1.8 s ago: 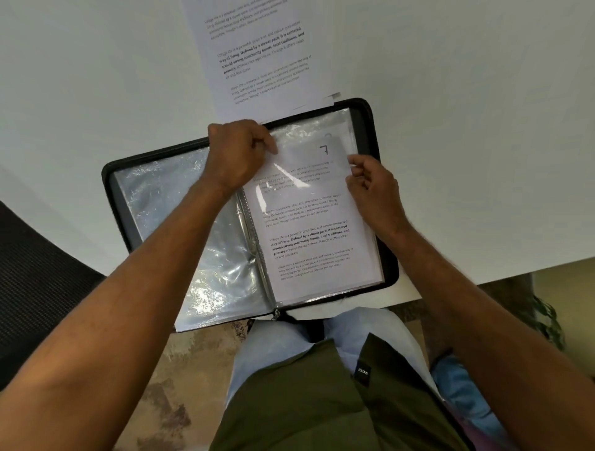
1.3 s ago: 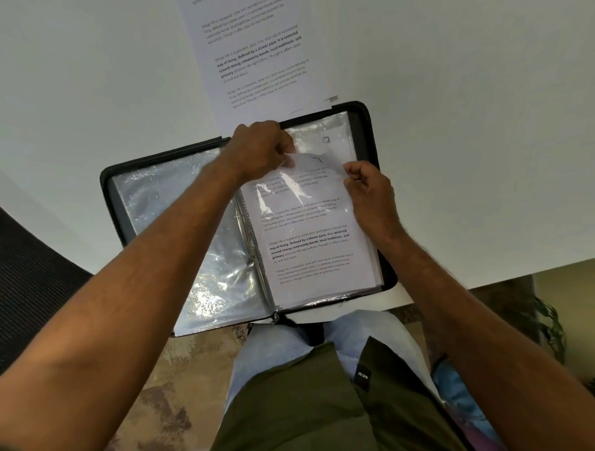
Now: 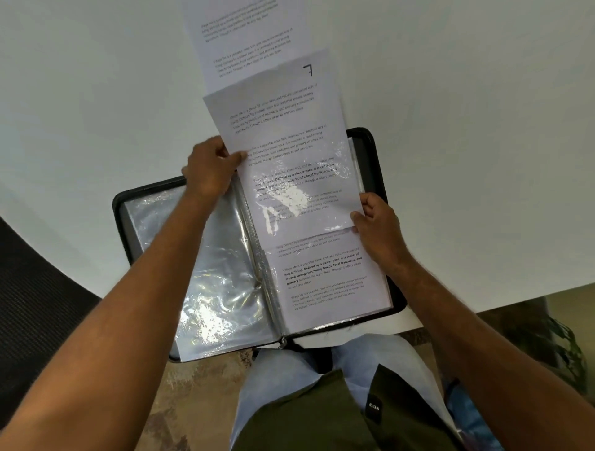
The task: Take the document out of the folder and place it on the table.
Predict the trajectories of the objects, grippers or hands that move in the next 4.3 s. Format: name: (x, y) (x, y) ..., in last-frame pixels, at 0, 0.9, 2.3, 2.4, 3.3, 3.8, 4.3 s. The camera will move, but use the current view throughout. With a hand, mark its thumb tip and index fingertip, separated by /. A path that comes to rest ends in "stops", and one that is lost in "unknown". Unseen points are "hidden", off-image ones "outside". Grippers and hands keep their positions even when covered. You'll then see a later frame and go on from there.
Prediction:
printed sheet numbered 7: (286, 153) (241, 56) (249, 74) stops
black folder with clear plastic sleeves: (260, 246) (260, 255) (242, 278) (242, 277) (256, 259) (257, 255) (256, 252)
left hand: (247, 151)/(240, 151) (200, 75)/(202, 75) (156, 274)/(192, 273) (144, 283)/(184, 280) (179, 296)/(156, 280) (245, 250)/(239, 229) (275, 177)/(277, 165)
right hand: (355, 212)/(353, 201) (352, 211)/(348, 201) (165, 285)/(161, 274) (161, 284)/(157, 274) (301, 229)/(313, 196) (332, 194)/(347, 162) (347, 181)/(344, 158)

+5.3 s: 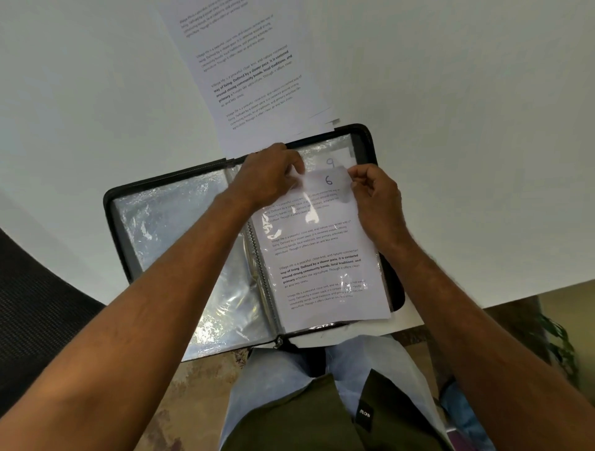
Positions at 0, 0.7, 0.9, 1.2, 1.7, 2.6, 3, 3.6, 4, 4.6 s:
printed sheet numbered 6: (318, 249) (301, 191) (293, 156) (290, 152) (290, 155) (257, 67) stops
black folder with clear plastic sleeves: (256, 246) (257, 247) (257, 248) (258, 249) (257, 250) (257, 252) (253, 250) (238, 269) (243, 265) (254, 252)
left hand: (302, 181)/(303, 167) (281, 111)/(280, 113) (263, 71)/(262, 71) (253, 85)/(236, 82) (232, 152)/(230, 161) (200, 75)/(196, 63) (233, 193)/(239, 188) (183, 272)/(196, 268) (141, 291)/(167, 297) (167, 299)/(148, 284)
right hand: (357, 181)/(349, 175) (353, 194)/(353, 178) (354, 199)/(354, 184) (356, 199)/(356, 185) (357, 198)/(355, 185) (355, 196)/(352, 187) (333, 221)/(325, 222) (183, 295)/(190, 290) (171, 320)/(173, 306) (297, 239)/(302, 209)

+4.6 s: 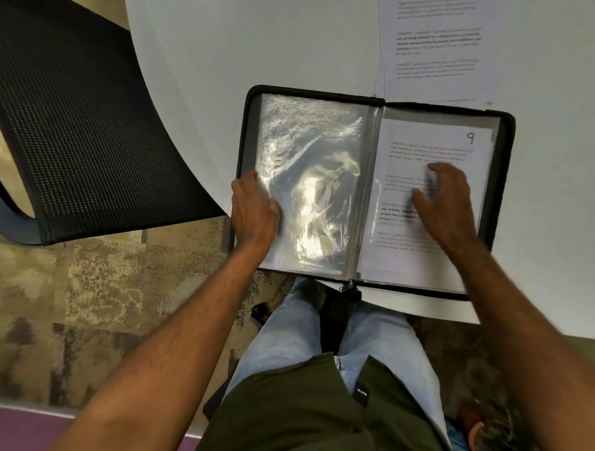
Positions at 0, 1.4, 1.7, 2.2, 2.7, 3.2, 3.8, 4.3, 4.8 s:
printed sheet numbered 9: (423, 203) (422, 201) (422, 200) (437, 153) (452, 105) (436, 112) (446, 19) (439, 56) (439, 56)
left hand: (270, 201)/(262, 180) (415, 110)/(428, 118) (435, 120)/(435, 117) (454, 59)/(451, 64) (459, 12)/(445, 15) (398, 90)/(391, 97) (404, 8)/(407, 10) (407, 46)/(408, 30) (365, 171)/(369, 167)
right hand: (417, 192)/(433, 167) (503, 173)/(507, 148) (505, 167)/(501, 148) (490, 178)/(499, 158) (485, 184)/(489, 168) (486, 185)/(490, 168) (486, 184)/(489, 170) (482, 183)/(487, 169) (445, 178)/(429, 179)

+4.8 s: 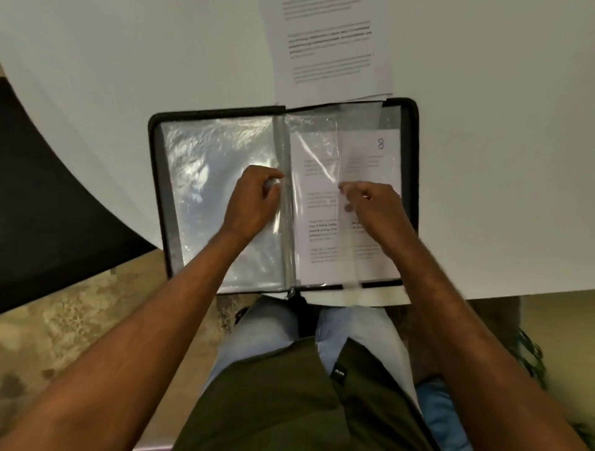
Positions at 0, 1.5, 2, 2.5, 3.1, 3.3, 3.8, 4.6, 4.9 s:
left hand: (276, 186)/(280, 180) (188, 217)/(189, 225) (203, 225)/(187, 197) (292, 193)/(285, 166) (333, 123)/(332, 118) (339, 122)/(330, 119) (335, 121)/(332, 118) (344, 142)/(346, 136) (340, 134)/(343, 136)
right hand: (343, 184)/(332, 185) (247, 216)/(246, 187) (350, 180)/(368, 147) (373, 157)/(397, 125) (394, 158)/(408, 120) (400, 161)/(422, 130) (406, 166)/(404, 157) (407, 167)/(401, 163) (405, 167)/(400, 162)

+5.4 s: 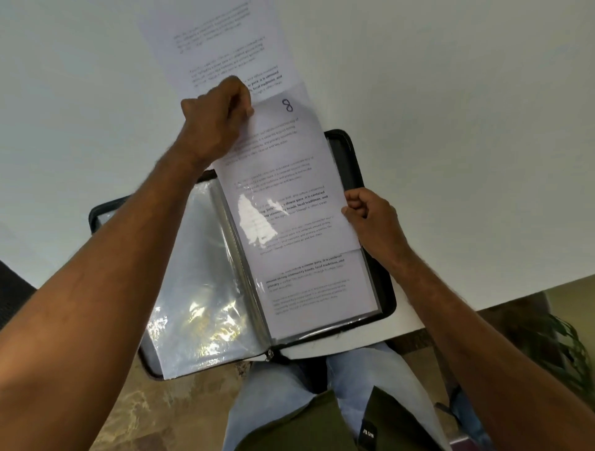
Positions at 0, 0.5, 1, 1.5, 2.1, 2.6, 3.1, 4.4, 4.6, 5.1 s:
printed sheet numbered 8: (284, 181) (272, 166) (245, 108) (234, 96) stops
black folder with clear plastic sleeves: (242, 259) (243, 261) (245, 261) (244, 262) (230, 269) (229, 277) (245, 260) (240, 251) stops
left hand: (240, 100)/(240, 104) (219, 114)/(211, 109) (189, 106)/(194, 104) (173, 78)/(162, 55) (216, 247)/(220, 240) (140, 283)/(182, 282) (151, 300)/(159, 311) (250, 194)/(247, 163) (253, 189)/(258, 171) (250, 177)/(267, 180)
right hand: (347, 208)/(346, 198) (346, 207)/(345, 198) (345, 204)/(341, 196) (343, 204)/(340, 197) (261, 243)/(260, 245) (153, 318)/(150, 293) (179, 308)/(176, 280) (316, 190)/(317, 176) (322, 187)/(319, 172) (347, 184)/(342, 162)

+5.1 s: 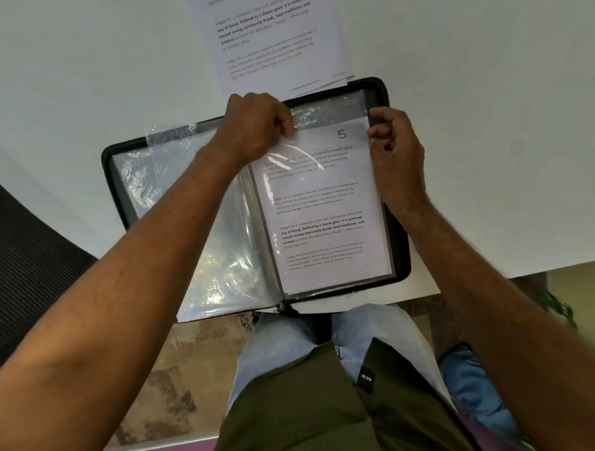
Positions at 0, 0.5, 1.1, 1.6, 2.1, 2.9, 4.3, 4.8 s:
printed sheet numbered 5: (323, 206) (325, 205) (298, 102) (294, 112) (260, 19) (263, 28) stops
black folder with clear plastic sleeves: (260, 205) (261, 205) (260, 212) (261, 215) (261, 219) (262, 216) (265, 215) (270, 208)
left hand: (275, 126)/(292, 131) (310, 125)/(309, 120) outside/(255, 1) (242, 93)/(236, 97) (192, 19)/(192, 30) (264, 175)/(266, 148) (132, 242)/(171, 240) (167, 260)/(140, 236)
right hand: (379, 141)/(376, 116) (379, 139)/(378, 117) (364, 163)/(367, 143) (363, 162)/(367, 144) (362, 163)/(365, 141) (352, 173)/(357, 161) (178, 262)/(179, 248) (247, 228)/(236, 211)

